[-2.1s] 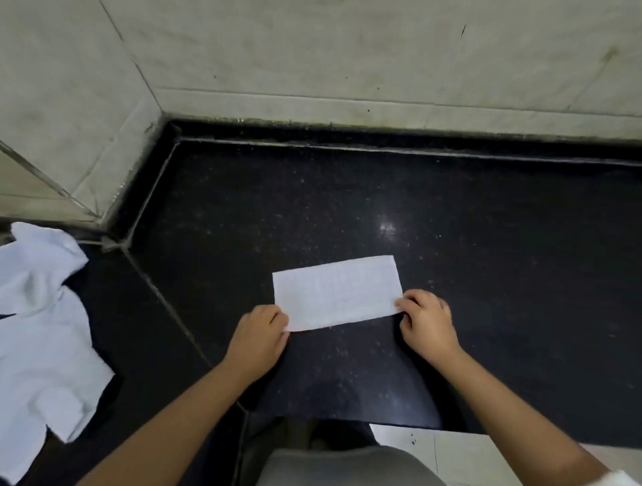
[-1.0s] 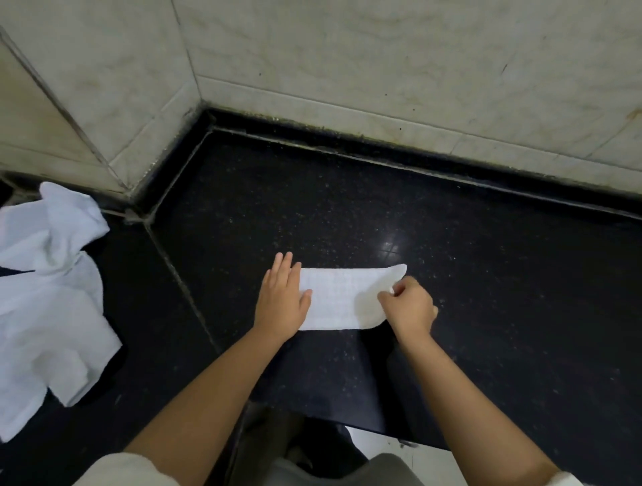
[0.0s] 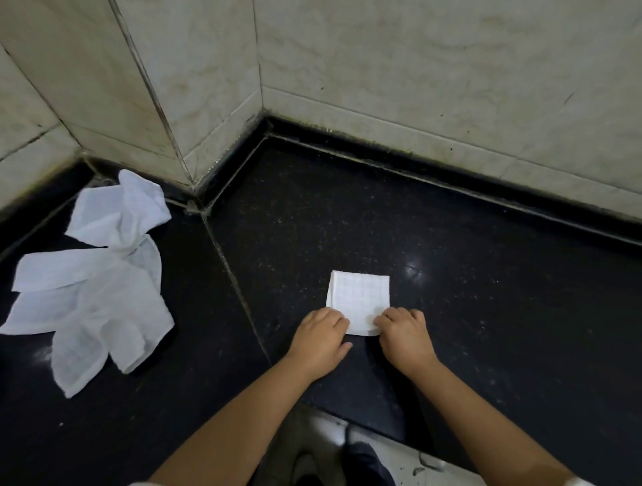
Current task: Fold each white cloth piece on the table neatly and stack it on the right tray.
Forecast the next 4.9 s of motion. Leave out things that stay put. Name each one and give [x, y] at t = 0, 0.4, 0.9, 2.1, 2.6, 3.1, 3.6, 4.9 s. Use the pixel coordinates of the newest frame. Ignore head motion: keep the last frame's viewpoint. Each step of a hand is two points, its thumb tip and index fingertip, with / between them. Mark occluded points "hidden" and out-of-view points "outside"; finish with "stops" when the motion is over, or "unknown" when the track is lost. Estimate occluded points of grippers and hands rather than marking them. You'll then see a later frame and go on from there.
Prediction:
white cloth: [358, 302] [441, 334] outside hidden hidden outside outside hidden
left hand: [346, 371]/[343, 346] [401, 343]/[393, 346] outside unknown
right hand: [393, 366]/[383, 352] [463, 349]/[450, 336] outside unknown

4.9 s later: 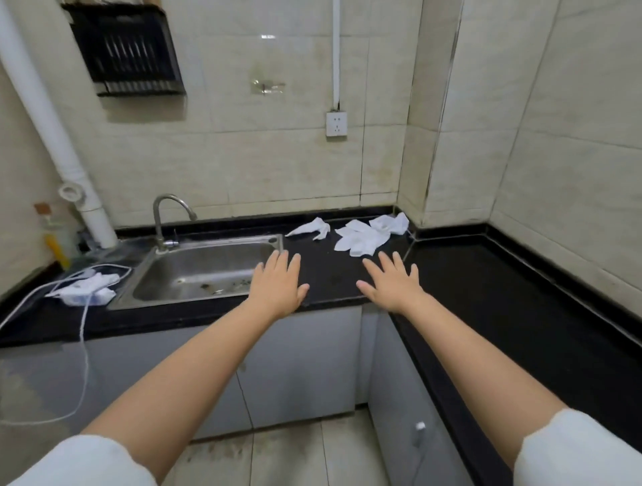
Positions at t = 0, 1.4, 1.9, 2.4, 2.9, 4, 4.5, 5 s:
white cloth: [361, 241] [360, 244] [356, 239] [403, 238] [511, 281] [481, 368] [495, 353] [498, 350]
left hand: [306, 281]/[295, 249] [344, 255]/[339, 253] [343, 253]/[338, 252] [385, 222]/[381, 220] [468, 263]/[463, 268] [478, 330]/[478, 334] [481, 314]/[483, 317] [439, 340]/[447, 332]
right hand: [358, 280]/[363, 257] [357, 252]/[360, 257] [362, 251]/[363, 246] [442, 230]/[441, 233] [548, 309]/[545, 314] [544, 400]/[544, 406] [560, 384]/[556, 378] [516, 411]/[520, 407]

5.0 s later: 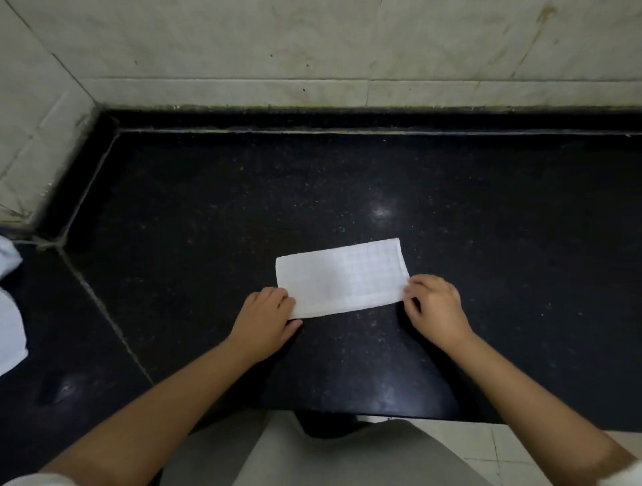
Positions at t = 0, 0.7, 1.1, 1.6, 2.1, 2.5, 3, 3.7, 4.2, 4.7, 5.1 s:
white cloth: [342, 279] [341, 280] [309, 282] [305, 283] [304, 282] [410, 318] outside hidden hidden outside outside
left hand: [291, 337]/[284, 320] [325, 276]/[309, 248] [241, 303]/[226, 289] [249, 311]/[240, 298] [310, 347]/[303, 325] [383, 310]/[386, 303] outside unknown
right hand: [411, 310]/[409, 304] [394, 281]/[398, 274] [295, 323]/[287, 313] [296, 338]/[282, 319] [342, 308]/[338, 315] [442, 315]/[429, 304] outside unknown

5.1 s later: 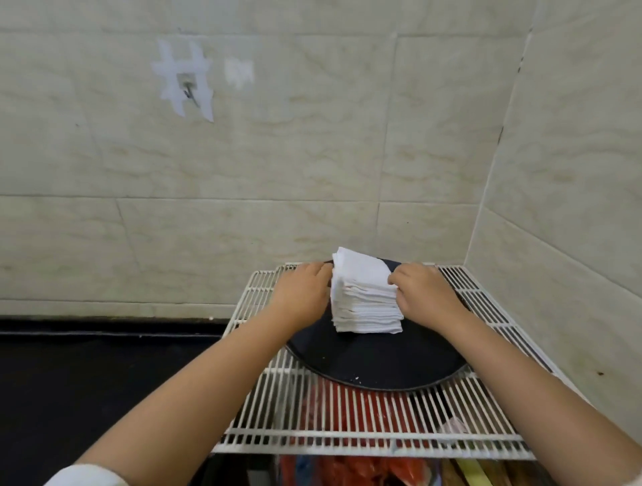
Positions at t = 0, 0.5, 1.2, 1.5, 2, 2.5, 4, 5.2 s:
white cloth: [362, 271] [271, 300] hidden hidden hidden hidden hidden hidden
left hand: [327, 283]/[328, 262] outside unknown
right hand: [402, 289]/[395, 286] outside unknown

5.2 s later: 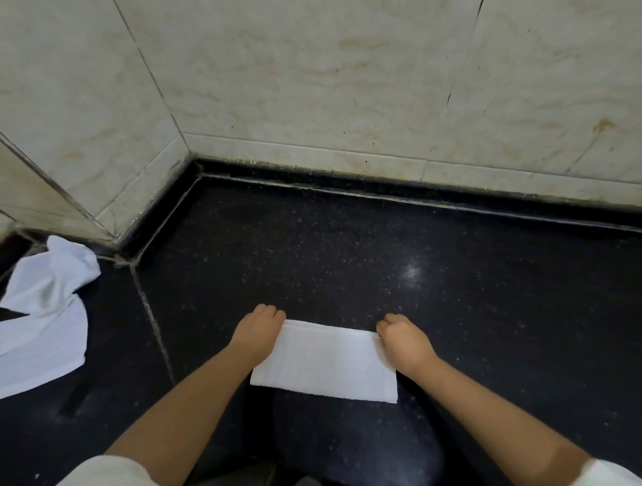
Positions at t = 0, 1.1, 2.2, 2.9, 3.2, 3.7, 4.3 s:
white cloth: [326, 361] [328, 334] [313, 336] [287, 335] [286, 334] [288, 335] [491, 465]
left hand: [273, 324]/[282, 310] [263, 396]/[266, 382] [289, 324]/[279, 298] [222, 372]/[210, 354] [228, 376]/[220, 362] [285, 401]/[275, 378] [482, 416]/[479, 396]
right hand: [389, 330]/[382, 329] [382, 362]/[391, 374] [342, 316]/[343, 320] [282, 373]/[270, 372] [291, 386]/[279, 374] [326, 371]/[321, 368] [570, 470]/[544, 449]

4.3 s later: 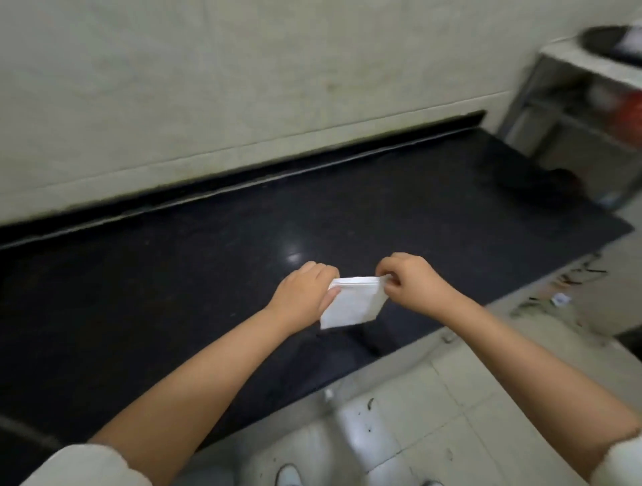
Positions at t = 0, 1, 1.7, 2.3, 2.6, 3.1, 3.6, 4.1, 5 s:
white cloth: [353, 301] outside outside outside outside outside hidden hidden hidden
left hand: [341, 280]/[337, 273] outside outside outside outside outside outside outside outside
right hand: [390, 277]/[378, 278] outside outside outside outside outside outside [409, 409]/[319, 395] outside

